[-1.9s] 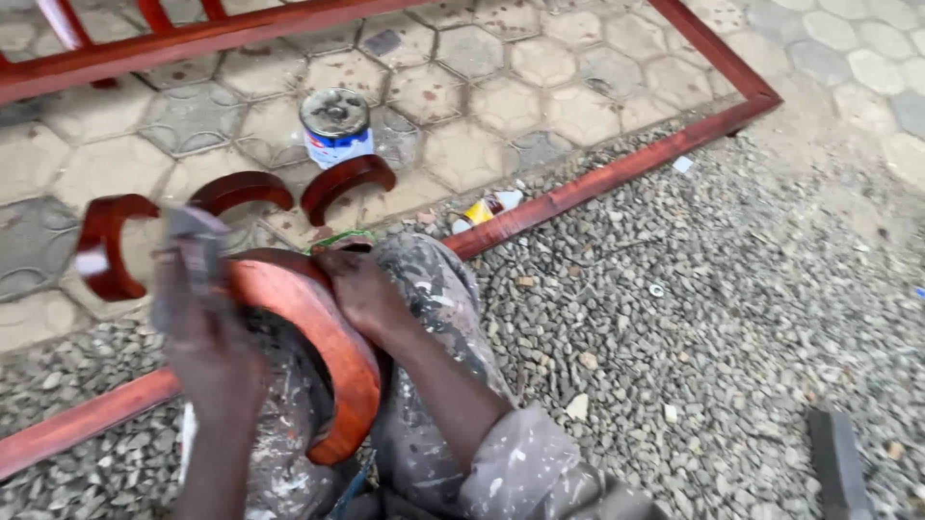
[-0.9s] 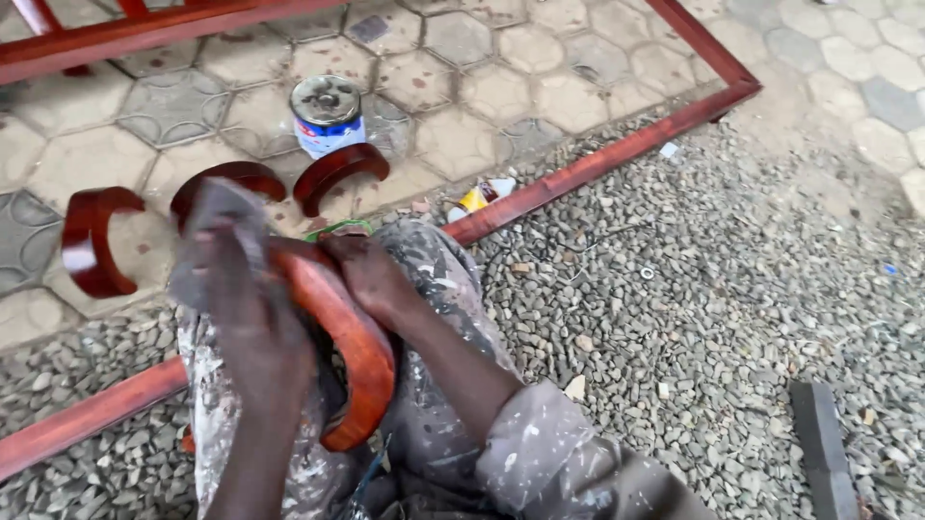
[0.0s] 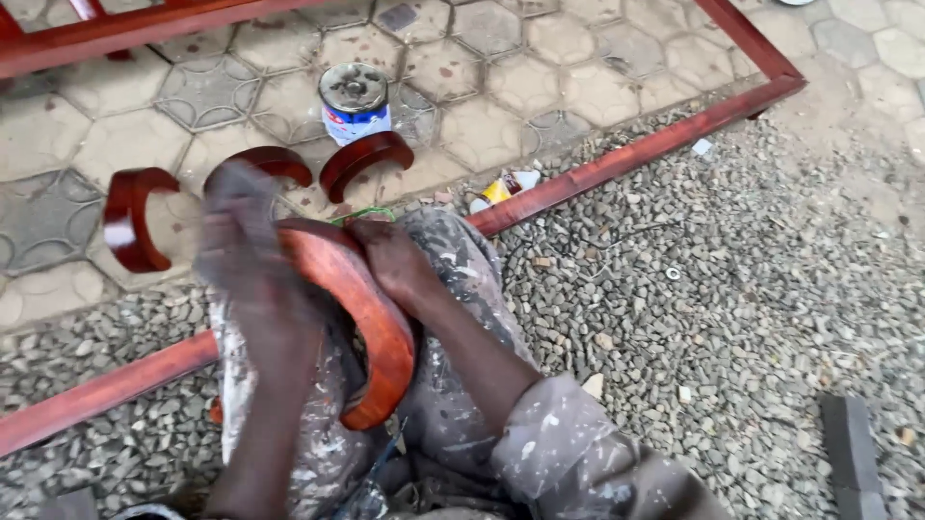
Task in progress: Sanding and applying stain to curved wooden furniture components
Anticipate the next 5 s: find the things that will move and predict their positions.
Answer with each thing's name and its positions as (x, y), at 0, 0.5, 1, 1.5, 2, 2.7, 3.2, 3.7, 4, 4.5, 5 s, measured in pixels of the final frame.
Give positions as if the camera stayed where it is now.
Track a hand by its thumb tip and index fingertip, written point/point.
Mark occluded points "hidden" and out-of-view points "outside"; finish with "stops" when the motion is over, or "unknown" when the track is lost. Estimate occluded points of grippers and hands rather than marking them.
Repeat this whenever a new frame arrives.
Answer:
curved red-stained wooden piece: (364, 296) (364, 306) (396, 362) (345, 314) (341, 347) (360, 349) (322, 323) (321, 330) (349, 283) (316, 269) (299, 300)
grey sandpaper sheet: (238, 217) (236, 225) (356, 270) (170, 289) (234, 261) (313, 233) (336, 199) (326, 205) (341, 356) (220, 392) (186, 332)
left hand: (288, 260)/(256, 223) (276, 268)/(274, 239) (367, 306)/(375, 286) (169, 305)/(183, 286) (239, 279)/(259, 290) (332, 273)/(321, 233) (342, 221)/(338, 234) (332, 224)/(336, 219) (378, 402)/(366, 347) (285, 424)/(208, 372) (185, 331)/(202, 345)
right hand: (362, 240)/(342, 246) (362, 256)/(347, 246) (366, 265)/(357, 237) (344, 274)/(344, 270) (336, 285)/(305, 349) (359, 262)/(346, 284) (348, 267)/(324, 285) (346, 251)/(324, 284) (378, 246)/(361, 280) (379, 272)/(334, 261) (387, 334)/(403, 260)

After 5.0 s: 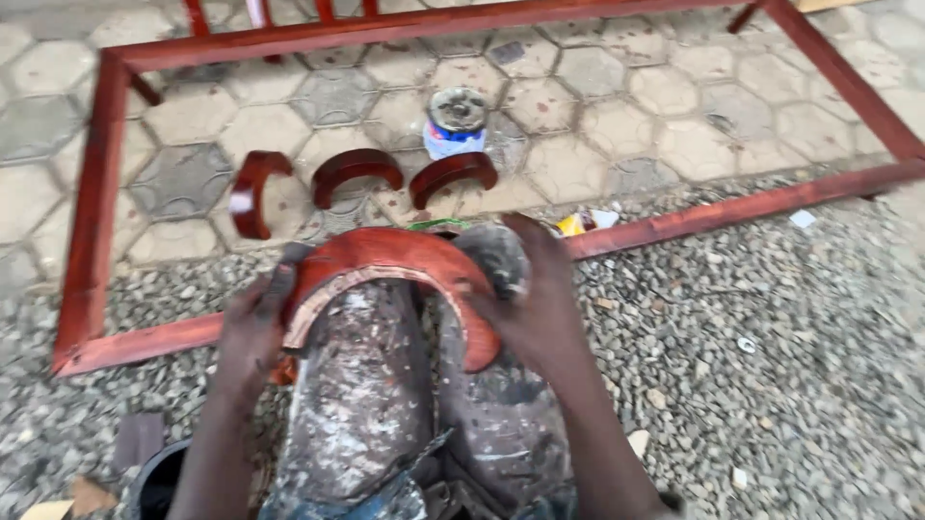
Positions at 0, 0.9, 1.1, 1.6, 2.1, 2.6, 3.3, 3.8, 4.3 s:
curved red-stained wooden piece: (397, 251) (439, 259) (439, 281) (443, 323) (512, 328) (503, 313) (500, 275) (436, 333) (433, 300)
grey sandpaper sheet: (292, 267) (375, 232) (356, 237) (349, 224) (518, 249) (452, 174) (416, 219) (430, 202) (452, 196)
left hand: (293, 264)/(299, 283) (401, 277)/(410, 245) (384, 264)/(390, 230) (363, 240)/(351, 200) (505, 297)/(520, 246) (471, 208)/(472, 167) (411, 231)/(429, 230) (463, 230)/(451, 222) (452, 211)/(450, 221)
right hand: (463, 299)/(491, 239) (450, 337)/(477, 256) (435, 334)/(466, 287) (435, 257)/(417, 262) (528, 259)/(504, 262) (535, 258)/(515, 258) (559, 223)/(489, 229) (461, 257)/(439, 257) (449, 241)/(423, 264)

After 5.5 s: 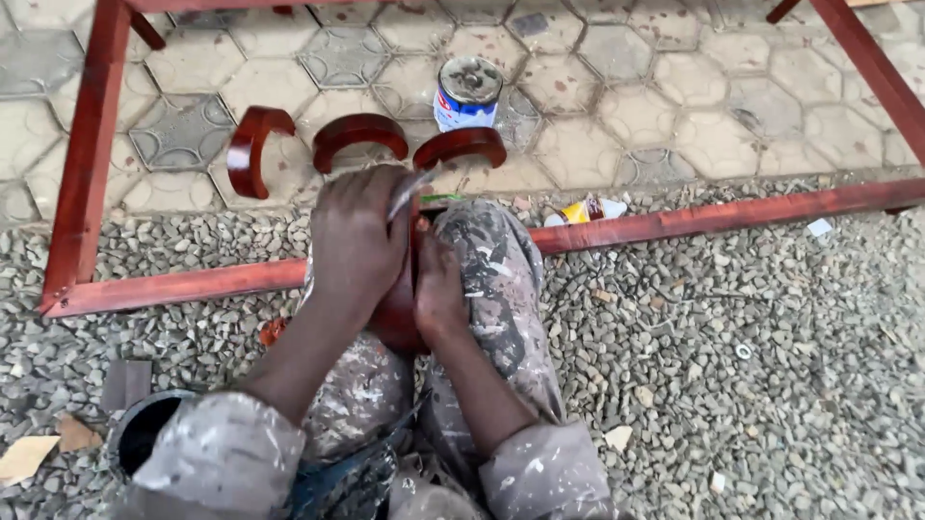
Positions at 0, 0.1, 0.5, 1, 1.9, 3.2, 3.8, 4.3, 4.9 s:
curved red-stained wooden piece: (400, 296) (410, 313) (426, 285) (460, 226) (422, 269) (437, 249) (429, 313) (454, 341) (469, 333)
grey sandpaper sheet: (405, 191) (386, 224) (411, 230) (346, 278) (438, 252) (562, 272) (362, 232) (420, 233) (347, 253)
left hand: (415, 204)/(408, 178) (414, 238)/(416, 201) (447, 267)/(459, 221) (376, 315)/(345, 256) (476, 297)/(477, 242) (534, 330)/(571, 283) (361, 261)/(390, 224) (425, 261)/(427, 205) (316, 254)/(343, 270)
right hand: (424, 232)/(403, 251) (428, 236)/(408, 256) (417, 235)/(392, 245) (516, 220)/(526, 199) (498, 294)/(527, 254) (517, 275)/(546, 233) (441, 248)/(426, 168) (439, 273)/(449, 214) (457, 250)/(477, 191)

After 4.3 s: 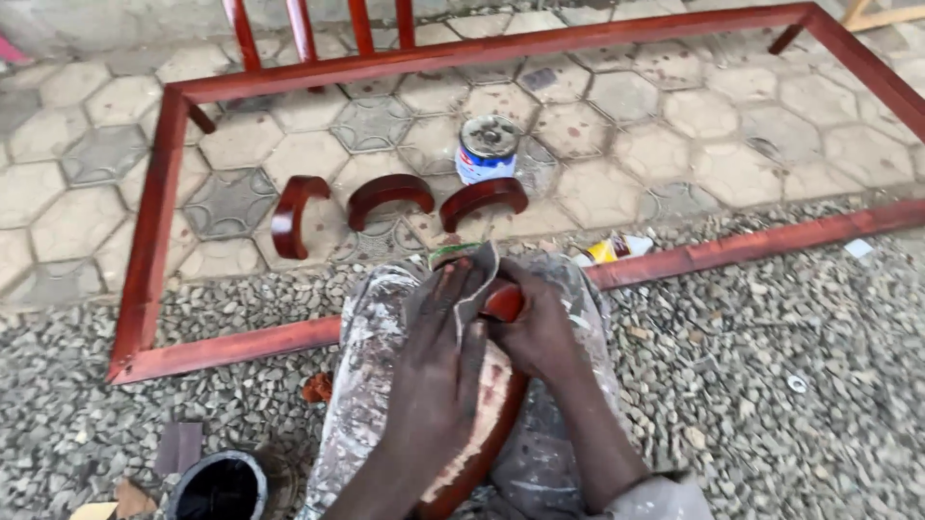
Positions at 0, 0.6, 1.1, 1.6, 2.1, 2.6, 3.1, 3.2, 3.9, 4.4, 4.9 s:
curved red-stained wooden piece: (494, 390) (508, 382) (560, 368) (473, 377) (468, 378) (542, 362) (537, 373) (535, 360) (502, 328) (507, 315) (578, 312)
grey sandpaper sheet: (460, 289) (387, 308) (523, 408) (578, 344) (568, 356) (455, 349) (425, 365) (418, 343) (584, 284) (584, 274) (508, 316)
left hand: (466, 317)/(464, 261) (360, 312)/(383, 323) (541, 472)/(561, 404) (598, 379)/(620, 336) (596, 393)/(616, 342) (491, 378)/(493, 336) (452, 374)/(469, 342) (416, 376)/(429, 337) (632, 331)/(629, 288) (640, 318)/(630, 287) (543, 368)/(544, 311)
right hand: (476, 322)/(482, 264) (493, 299)/(508, 240) (639, 281)/(590, 285) (622, 311)/(599, 297) (625, 311)/(600, 298) (648, 308)/(616, 294) (660, 329)/(620, 308) (657, 336)/(617, 313) (632, 311)/(593, 281) (643, 319)/(603, 288) (655, 310)/(604, 281)

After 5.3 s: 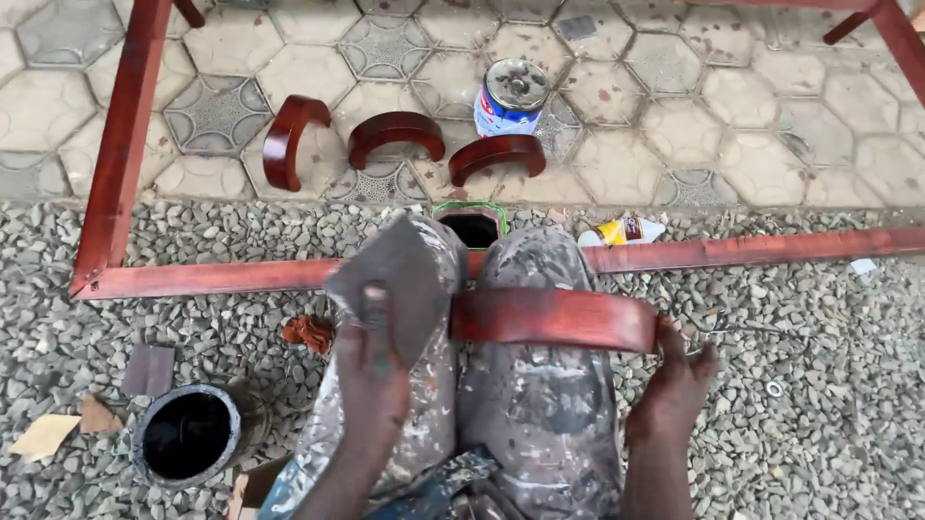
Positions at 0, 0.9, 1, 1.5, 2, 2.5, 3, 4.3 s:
curved red-stained wooden piece: (554, 318) (594, 318) (609, 317) (545, 311) (493, 280) (475, 227) (479, 222) (530, 307)
grey sandpaper sheet: (393, 286) (379, 293) (360, 303) (310, 315) (469, 366) (464, 286) (488, 278) (472, 369)
left hand: (368, 303)/(404, 306) (337, 315)/(336, 294) (318, 313)/(332, 295) (295, 349)/(313, 322) (518, 409)/(532, 337) (533, 304)/(533, 250) (543, 292)/(540, 247) (486, 412)/(486, 345)
right hand: (660, 327)/(706, 342) (565, 334)/(584, 307) (599, 350)/(598, 293) (593, 262)/(549, 246) (548, 251)/(517, 241) (527, 245)/(501, 236) (512, 235)/(479, 241) (616, 241)/(544, 232)

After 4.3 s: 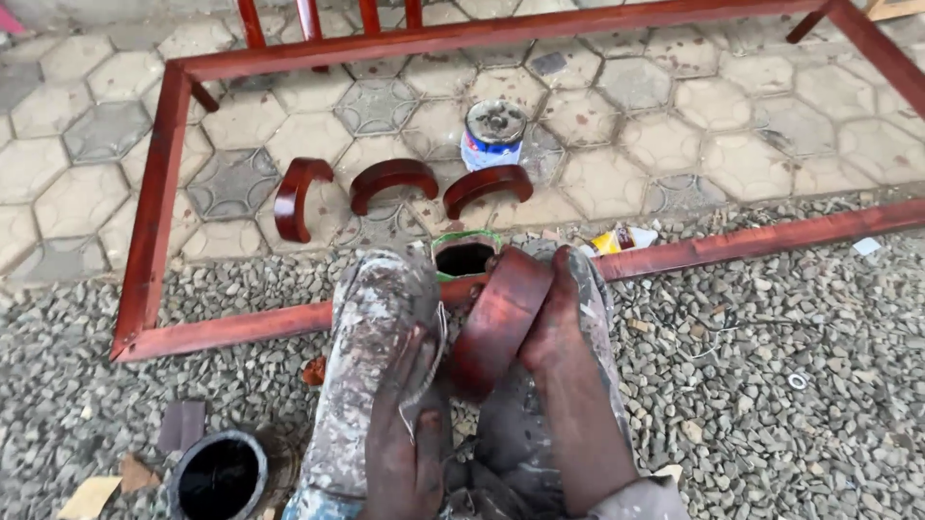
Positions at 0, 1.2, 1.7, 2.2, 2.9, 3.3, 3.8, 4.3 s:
curved red-stained wooden piece: (500, 318) (462, 422) (436, 318) (437, 313) (510, 337) (584, 373) (481, 369) (473, 359)
grey sandpaper sheet: (426, 368) (428, 354) (431, 383) (426, 378) (392, 460) (481, 403) (577, 355) (618, 276)
left hand: (442, 406)/(438, 345) (451, 402)/(462, 336) (452, 421)/(476, 374) (444, 415)/(478, 369) (429, 488)/(431, 452) (502, 464)/(531, 383) (583, 399)/(629, 325) (659, 313)/(675, 258)
right hand: (569, 247)/(503, 247) (448, 262)/(378, 292) (485, 286)/(451, 307) (500, 276)/(442, 316) (529, 292)/(479, 285) (644, 286)/(618, 281) (672, 291)/(632, 288) (646, 292)/(614, 281)

